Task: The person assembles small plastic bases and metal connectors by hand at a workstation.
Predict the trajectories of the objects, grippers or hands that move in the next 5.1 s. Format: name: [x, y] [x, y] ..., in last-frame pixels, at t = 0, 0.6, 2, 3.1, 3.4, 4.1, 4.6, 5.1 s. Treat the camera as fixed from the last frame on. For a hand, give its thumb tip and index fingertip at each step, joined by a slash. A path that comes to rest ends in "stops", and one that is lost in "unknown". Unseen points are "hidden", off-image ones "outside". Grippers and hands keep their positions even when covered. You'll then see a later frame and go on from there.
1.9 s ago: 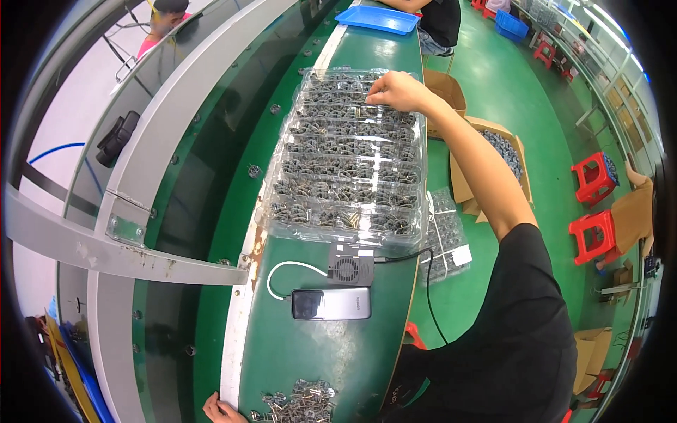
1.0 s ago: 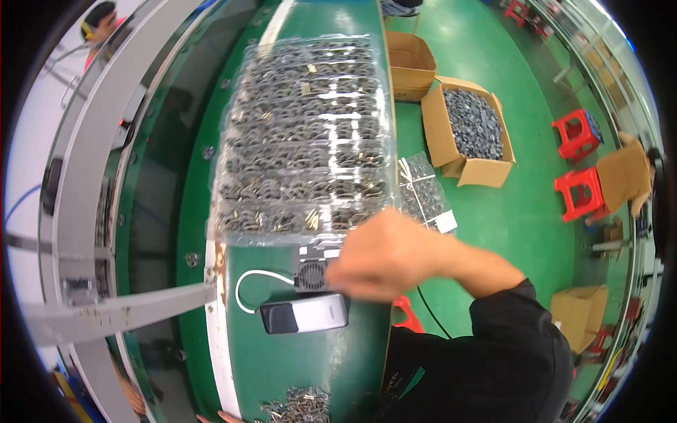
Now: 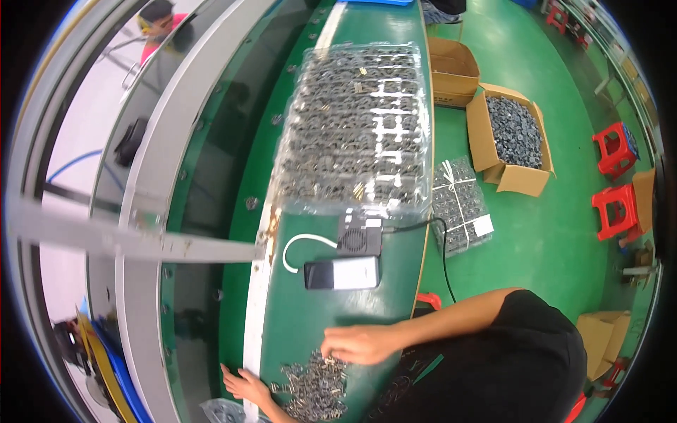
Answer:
pile of metal connectors: [315, 388] [315, 388] [292, 379] [283, 379] stops
round gray plastic base: hidden [248, 374] [265, 399] hidden hidden [213, 368] [219, 360] [227, 359]
pronged metal connector: hidden hidden hidden hidden hidden [219, 344] [220, 359] [227, 357]
left hand: [240, 370]/[220, 367] [234, 371]/[232, 361] [273, 391]/[274, 381] [252, 398]/[252, 392] [208, 381]/[207, 374] [216, 362]/[218, 358] [227, 355]/[219, 345] [243, 351]/[231, 339]
right hand: [335, 357]/[321, 354] [255, 364]/[239, 368] [315, 386]/[274, 367] [255, 358]/[257, 344] [260, 350]/[257, 341] [221, 336]/[221, 332] [226, 349]/[221, 349] [232, 350]/[229, 349]

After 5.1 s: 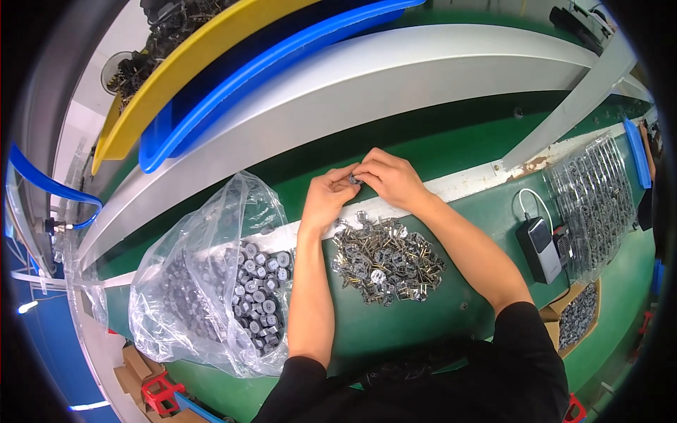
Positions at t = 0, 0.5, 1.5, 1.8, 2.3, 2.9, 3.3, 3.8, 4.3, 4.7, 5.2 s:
round gray plastic base: [353, 180] [351, 180] [500, 144] stops
round gray plastic base: hidden hidden [308, 177] [320, 179] [321, 181] [331, 173] [349, 169] [349, 175] [356, 171] [405, 160] [416, 162]
round gray plastic base: hidden hidden [295, 189] [305, 189] [310, 190] hidden hidden hidden hidden [392, 167] [398, 161]
pronged metal connector: [354, 178] [352, 178] [500, 142] stops
pronged metal connector: hidden hidden [355, 224] [359, 217] [366, 202] [374, 183] [381, 174] [356, 183] [359, 180] [409, 132] [440, 163]
left hand: [357, 189]/[357, 167] [349, 183]/[343, 164] [310, 186]/[300, 171] [319, 186]/[313, 169] [320, 185]/[319, 167] [321, 172]/[317, 157] [347, 172]/[343, 159] [352, 184]/[346, 165] [354, 184]/[347, 165] [338, 188]/[328, 167] [406, 171]/[402, 157]
right hand: [359, 177]/[358, 173] [360, 175]/[357, 167] [345, 225]/[346, 216] [337, 205]/[342, 201] [340, 196]/[344, 190] [336, 176]/[335, 167] [356, 168]/[353, 165] [353, 171]/[349, 162] [361, 161]/[355, 155] [407, 118]/[397, 111] [419, 150]/[418, 145]

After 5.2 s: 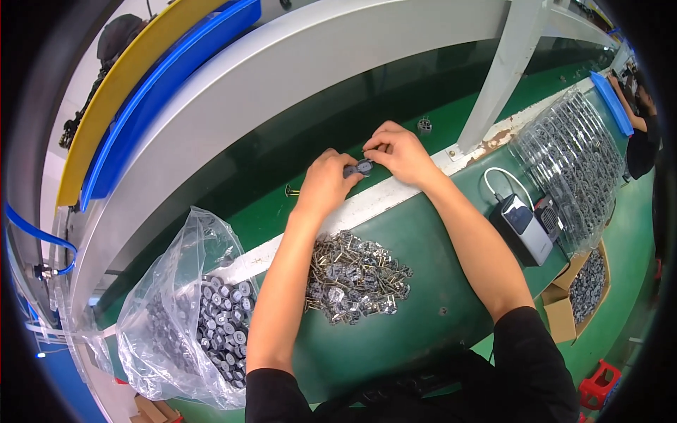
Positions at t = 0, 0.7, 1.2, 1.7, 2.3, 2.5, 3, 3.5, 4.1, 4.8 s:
round gray plastic base: [364, 166] [372, 156] [360, 149] stops
round gray plastic base: [349, 170] [327, 159] [288, 195] [294, 196] [302, 198] [300, 200] [297, 203] [352, 161] stops
pronged metal connector: [292, 191] hidden hidden [317, 175] [302, 194] [301, 198] [297, 202] [352, 159] stops
pronged metal connector: hidden hidden hidden hidden hidden hidden hidden hidden [342, 205] [322, 214]
left hand: [359, 178]/[353, 165] [338, 164]/[329, 154] [287, 197]/[285, 188] [305, 208]/[298, 188] [322, 206]/[305, 192] [320, 205]/[305, 193] [322, 205]/[307, 196] [223, 266]/[207, 253] [207, 263]/[205, 254] [251, 214]/[250, 203]
right hand: [369, 153]/[367, 149] [374, 151]/[375, 149] [328, 176]/[312, 173] [326, 170]/[319, 166] [314, 186]/[317, 184] [315, 188]/[317, 186] [318, 190]/[322, 188] [309, 211]/[310, 202] [298, 214]/[289, 203] [300, 221]/[294, 212]

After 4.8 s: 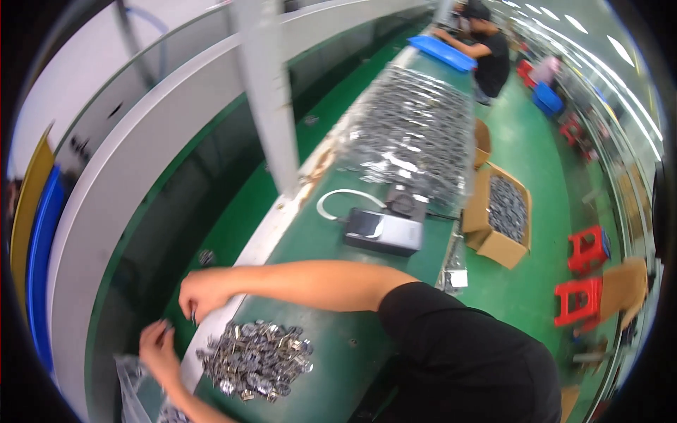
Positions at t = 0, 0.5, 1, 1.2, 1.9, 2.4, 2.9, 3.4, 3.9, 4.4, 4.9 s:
round gray plastic base: [166, 325] [167, 323] [172, 326] [173, 325] [181, 297] stops
round gray plastic base: hidden hidden hidden hidden hidden hidden [185, 313] [188, 307] [190, 307] [193, 308] [188, 283]
pronged metal connector: [195, 316] [166, 314] [169, 324] [172, 324] [179, 297] stops
pronged metal connector: hidden hidden hidden hidden [203, 342] [188, 335] [179, 308] [172, 281] [188, 305] [192, 307] [188, 282]
left hand: [167, 330]/[161, 320] [202, 310]/[185, 293] [212, 302]/[195, 298] [213, 300]/[196, 297] [164, 389]/[154, 391] [154, 361]/[151, 358] [184, 301]/[183, 308] [205, 307]/[191, 294] [212, 299]/[195, 302] [215, 302]/[201, 296] [199, 297]/[189, 294]
right hand: [204, 320]/[196, 314] [196, 287]/[193, 284] [199, 290]/[200, 285] [201, 289]/[201, 284] [220, 329]/[220, 322] [202, 315]/[206, 314] [192, 294]/[202, 285] [183, 261]/[186, 256] [202, 290]/[203, 284] [205, 286]/[206, 284] [198, 269]/[196, 262]

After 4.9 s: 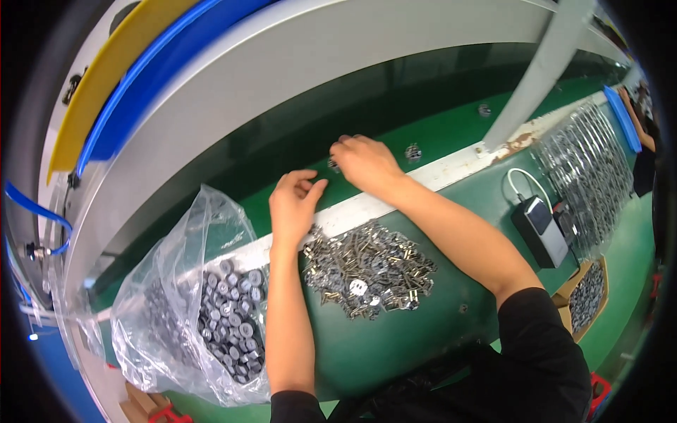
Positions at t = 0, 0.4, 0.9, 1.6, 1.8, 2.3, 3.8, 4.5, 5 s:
clear plastic bag of gray bases: [193, 312] [193, 312] [193, 312] [177, 288] [192, 299] [191, 304] stops
round gray plastic base: [334, 163] [468, 102] stops
round gray plastic base: hidden hidden hidden hidden hidden hidden [270, 195] [295, 190] [313, 189]
round gray plastic base: hidden hidden hidden hidden hidden hidden [247, 211] [296, 194] [312, 194]
pronged metal connector: [334, 162] [468, 101] stops
pronged metal connector: hidden hidden hidden hidden hidden hidden hidden [299, 228] [317, 182]
left hand: [322, 184]/[312, 176] [261, 263]/[257, 257] [196, 408]/[208, 408] [132, 375]/[143, 375] [172, 397]/[182, 397] [251, 354]/[240, 353] [253, 207]/[246, 201] [308, 194]/[301, 174] [322, 196]/[314, 171]
right hand: [338, 158]/[339, 150] [402, 138]/[427, 130] [414, 91]/[425, 71] [406, 107]/[410, 82] [407, 108]/[411, 83] [409, 105]/[411, 81] [311, 235]/[306, 231] [328, 222]/[318, 212] [333, 180]/[329, 176]

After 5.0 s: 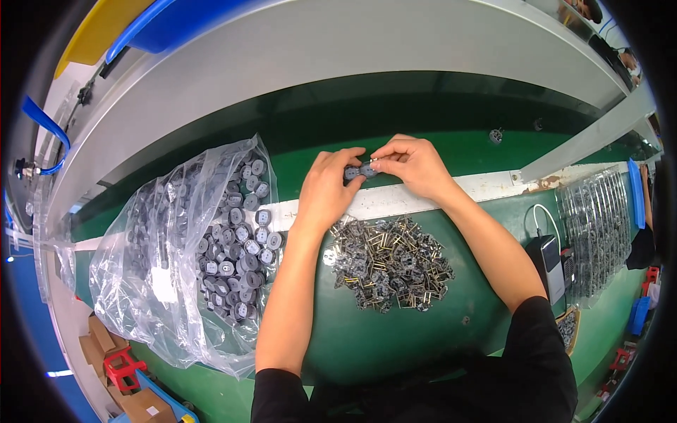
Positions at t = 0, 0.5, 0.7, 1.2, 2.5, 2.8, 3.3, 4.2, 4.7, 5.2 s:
round gray plastic base: [368, 170] [372, 173] [382, 153] [488, 147] stops
round gray plastic base: [351, 173] [357, 175] [337, 166] [354, 171] [374, 172] [369, 174] [427, 156] stops
pair of round gray plastic bases: hidden hidden hidden hidden hidden hidden hidden [287, 144] [348, 162] [359, 168]
pronged metal connector: [373, 164] [372, 171] [383, 151] [488, 146] stops
pronged metal connector: hidden hidden hidden hidden [374, 167] [370, 172] [427, 155] stops
pronged metal connector: hidden hidden hidden hidden hidden hidden hidden hidden [376, 186] [378, 206]
left hand: [358, 177]/[358, 150] [364, 181]/[361, 153] [350, 169]/[344, 152] [330, 178]/[333, 157] [369, 186]/[362, 166] [368, 183]/[360, 164] [261, 172]/[252, 156] [279, 134]/[288, 122] [349, 171]/[349, 152] [360, 175]/[358, 160]
right hand: [375, 165]/[371, 159] [377, 166]/[380, 163] [386, 150]/[390, 145] [335, 217]/[331, 211] [374, 166]/[372, 163] [375, 167]/[377, 167] [356, 221]/[342, 209] [343, 210]/[327, 204] [379, 185]/[369, 176] [379, 198]/[366, 197]

